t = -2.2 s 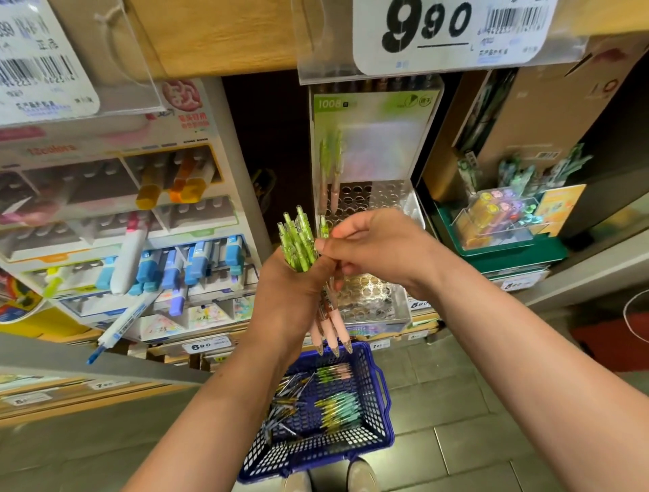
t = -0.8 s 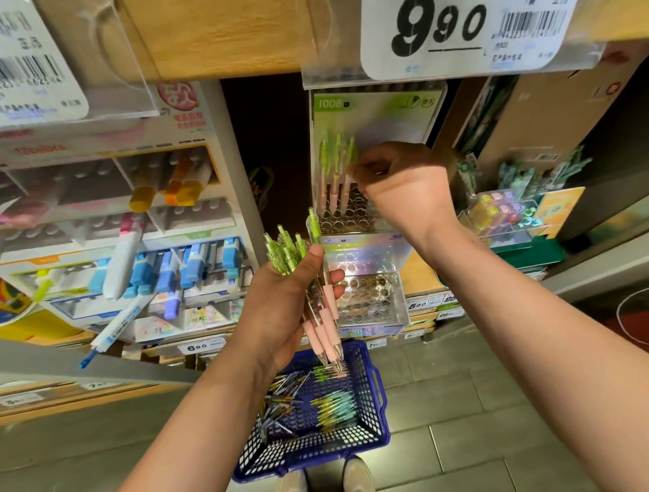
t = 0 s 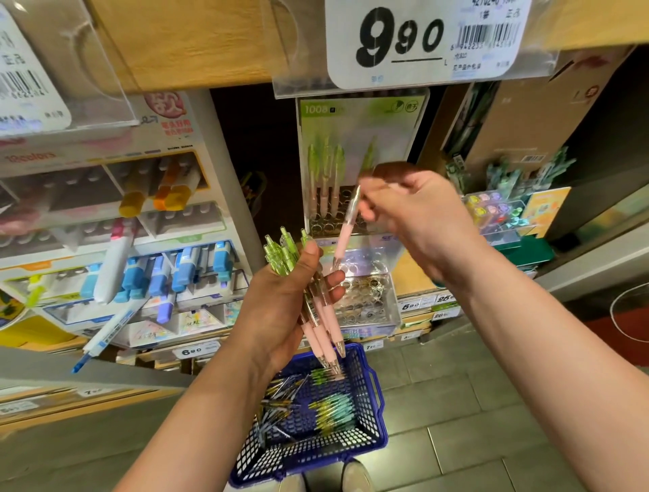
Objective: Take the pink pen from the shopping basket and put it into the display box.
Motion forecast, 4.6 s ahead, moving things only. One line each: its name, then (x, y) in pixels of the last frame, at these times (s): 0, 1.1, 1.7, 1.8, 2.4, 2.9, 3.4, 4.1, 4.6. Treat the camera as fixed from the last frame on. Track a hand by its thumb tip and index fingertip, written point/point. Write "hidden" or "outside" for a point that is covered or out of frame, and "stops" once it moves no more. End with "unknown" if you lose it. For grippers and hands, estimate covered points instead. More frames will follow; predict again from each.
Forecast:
bunch of pink-and-green pens: (311, 302) (301, 301) (306, 315) (304, 320) (307, 319) (300, 314) (290, 307) (295, 308) (287, 305)
pink pen with green top: (352, 211) (348, 178) stops
pink pen with green top: hidden (320, 296) (324, 308) (326, 270) (326, 161) (314, 189) stops
pink pen with green top: hidden hidden hidden hidden hidden hidden (304, 304) (319, 253) (333, 173)
left hand: (317, 246)/(328, 256) (319, 257)/(324, 254) (324, 269)/(334, 268) (321, 265)/(329, 273) (317, 288)/(328, 276) (308, 271)/(317, 267) (307, 267)/(317, 273) (299, 265)/(313, 272) (298, 258)/(310, 268)
right hand: (361, 191)/(360, 187) (360, 180)/(358, 181) (321, 255)/(323, 260) (329, 227)/(330, 230) (346, 135)/(347, 127) (322, 171)/(323, 163) (292, 251)/(300, 260) (331, 223)/(331, 214) (344, 152)/(344, 145)

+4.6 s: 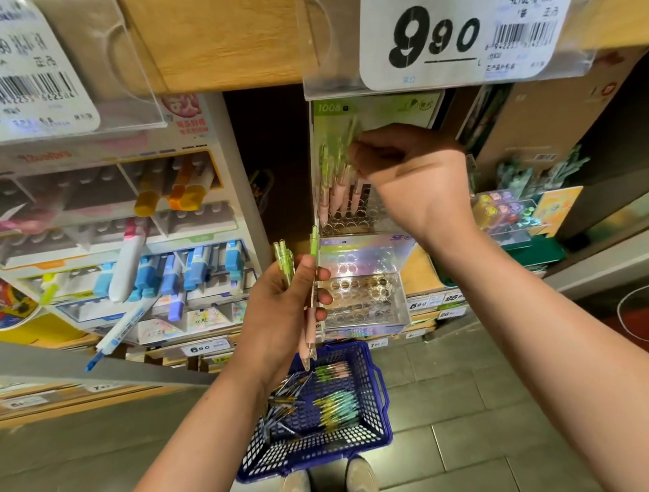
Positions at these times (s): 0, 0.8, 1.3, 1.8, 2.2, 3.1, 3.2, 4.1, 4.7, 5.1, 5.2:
pink pen with green top: (344, 172) (337, 188) (337, 188) (337, 188) (337, 188) (337, 188) (337, 188) (337, 188) (337, 188) hidden hidden
pink pen with green top: (312, 289) (322, 288) (376, 162) (349, 187) (349, 188) (349, 188) (349, 188) (349, 188) hidden hidden hidden
pink pen with green top: hidden hidden hidden (314, 285) (321, 282) (376, 166) (371, 166) (361, 185) hidden hidden hidden
pink pen with green top: hidden hidden hidden (303, 300) (308, 302) (316, 291) (315, 289) (323, 276) (342, 232) (338, 178) (329, 186)
left hand: (309, 258)/(320, 267) (313, 250)/(334, 267) (314, 261)/(315, 267) (314, 253)/(330, 250) (324, 261)/(341, 263) (311, 263)/(341, 261) (310, 264)/(342, 260) (323, 270)/(336, 254) (323, 258)/(331, 251) (323, 274)/(322, 263) (321, 276)/(321, 264)
right hand: (355, 151)/(356, 145) (321, 250)/(317, 255) (393, 148)/(393, 140) (366, 181)/(355, 176) (355, 205)/(354, 217) (393, 146)/(391, 143) (386, 143)/(385, 141) (369, 180)/(369, 182) (357, 208)/(359, 204) (349, 165)/(345, 158) (338, 172)/(331, 166)

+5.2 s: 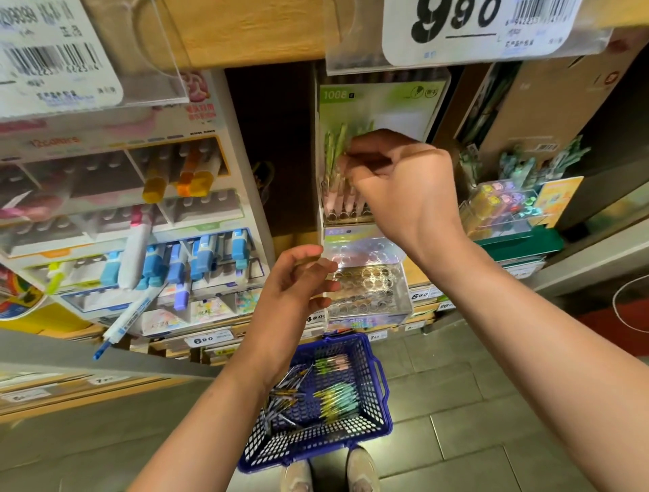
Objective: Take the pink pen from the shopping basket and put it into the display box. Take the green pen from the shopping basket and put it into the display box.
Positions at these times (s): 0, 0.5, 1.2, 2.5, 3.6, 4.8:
pink pen with green top: (336, 174) (331, 187) hidden hidden hidden hidden
second bunch of pink-and-green pens: (332, 363) (332, 363) (332, 363) (332, 363) (332, 363) (290, 393)
left hand: (329, 264)/(327, 253) (325, 272)/(327, 258) (301, 261)/(315, 255) (295, 411)/(296, 408) (293, 387)/(296, 389) (290, 385)/(295, 386)
right hand: (346, 161)/(339, 154) (344, 176)/(339, 173) (348, 233)/(346, 225) (327, 413)/(327, 407) (336, 367)/(331, 366) (338, 367)/(331, 363)

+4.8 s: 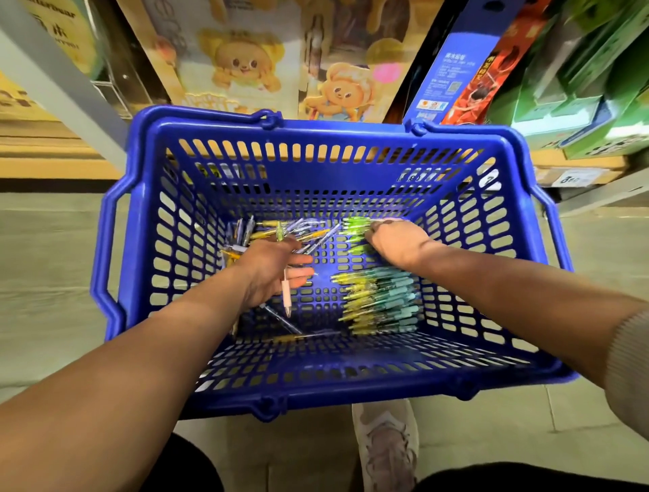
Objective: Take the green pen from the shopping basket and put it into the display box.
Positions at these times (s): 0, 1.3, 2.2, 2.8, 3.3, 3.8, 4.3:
second bunch of pink-and-green pens: (285, 269) (282, 266) (282, 255) (270, 257) (281, 260) (285, 255) (276, 263)
pink pen with green top: hidden hidden (376, 256) (357, 249) (339, 242) (295, 255) hidden
left hand: (294, 241)/(302, 249) (296, 247)/(306, 251) (297, 230)/(296, 236) (289, 232)/(290, 242) (292, 235)/(304, 236) (293, 231)/(309, 235) (292, 239)/(301, 243)
right hand: (391, 237)/(374, 232) (374, 247)/(356, 236) (365, 226)/(359, 229) (384, 258)/(377, 255) (339, 245)/(335, 243) (310, 249)/(305, 244) (388, 235)/(367, 226)

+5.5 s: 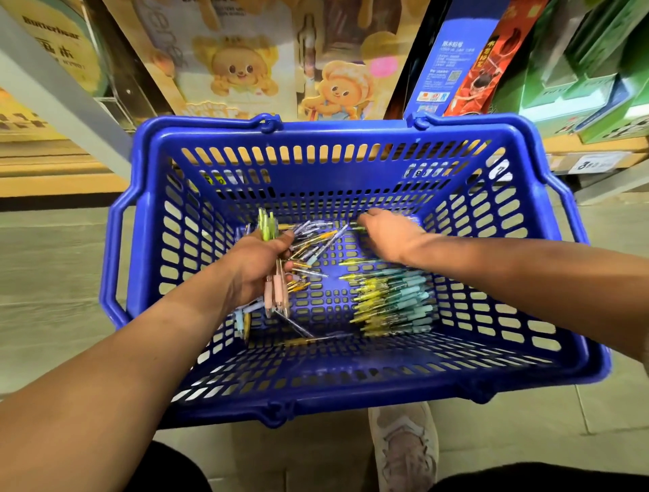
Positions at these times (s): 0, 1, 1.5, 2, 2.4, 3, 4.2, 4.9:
second bunch of pink-and-green pens: (273, 264) (270, 261) (278, 263) (279, 260) (276, 255) (268, 252) (248, 292) hidden
pink pen with green top: (373, 229) (344, 240) (290, 261) hidden hidden hidden hidden hidden
pink pen with green top: hidden hidden (385, 223) (383, 238) (361, 247) (338, 259) hidden hidden
left hand: (294, 235)/(287, 235) (290, 239)/(297, 236) (296, 236)/(303, 240) (305, 233)/(299, 242) (300, 232)/(299, 239) (289, 222)/(289, 229) (310, 225)/(324, 223) unknown
right hand: (384, 237)/(367, 224) (339, 242)/(336, 240) (305, 256)/(302, 251) (386, 237)/(361, 222) (352, 248)/(345, 243) (321, 237)/(311, 236) (450, 188)/(450, 166) unknown

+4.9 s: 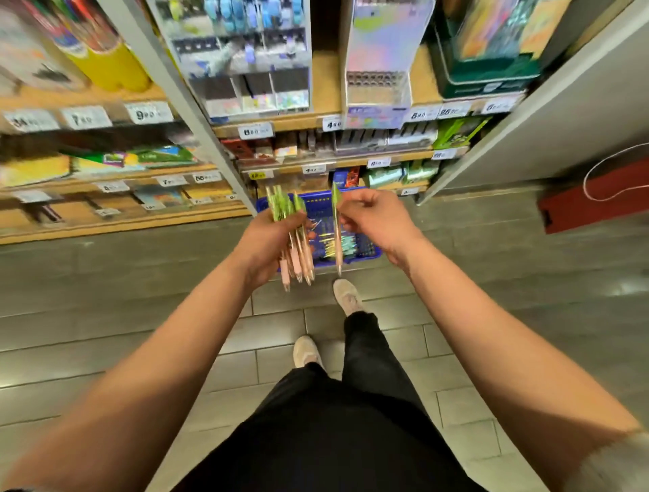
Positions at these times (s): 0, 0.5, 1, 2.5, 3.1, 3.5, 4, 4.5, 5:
second bunch of pink-and-green pens: (292, 236) (325, 169) (357, 90) (343, 48) (346, 46) (345, 63) (346, 60) (350, 50) (348, 59)
pink pen with green top: (337, 228) (380, 157) (412, 53) outside stops
pink pen with green top: hidden hidden hidden (356, 44) outside outside outside stops
pink pen with green top: hidden hidden hidden hidden hidden (356, 60) (360, 57) (368, 42) outside
left hand: (304, 214)/(305, 216) (342, 137)/(343, 138) (372, 54)/(371, 68) (359, 20)/(357, 29) (361, 19)/(364, 20) (359, 32)/(360, 39) (358, 28)/(360, 34) (366, 19)/(374, 25) (362, 31)/(367, 30)
right hand: (340, 205)/(336, 202) (387, 136)/(382, 133) (419, 49)/(415, 43) outside outside outside outside (371, 9)/(370, 13) outside

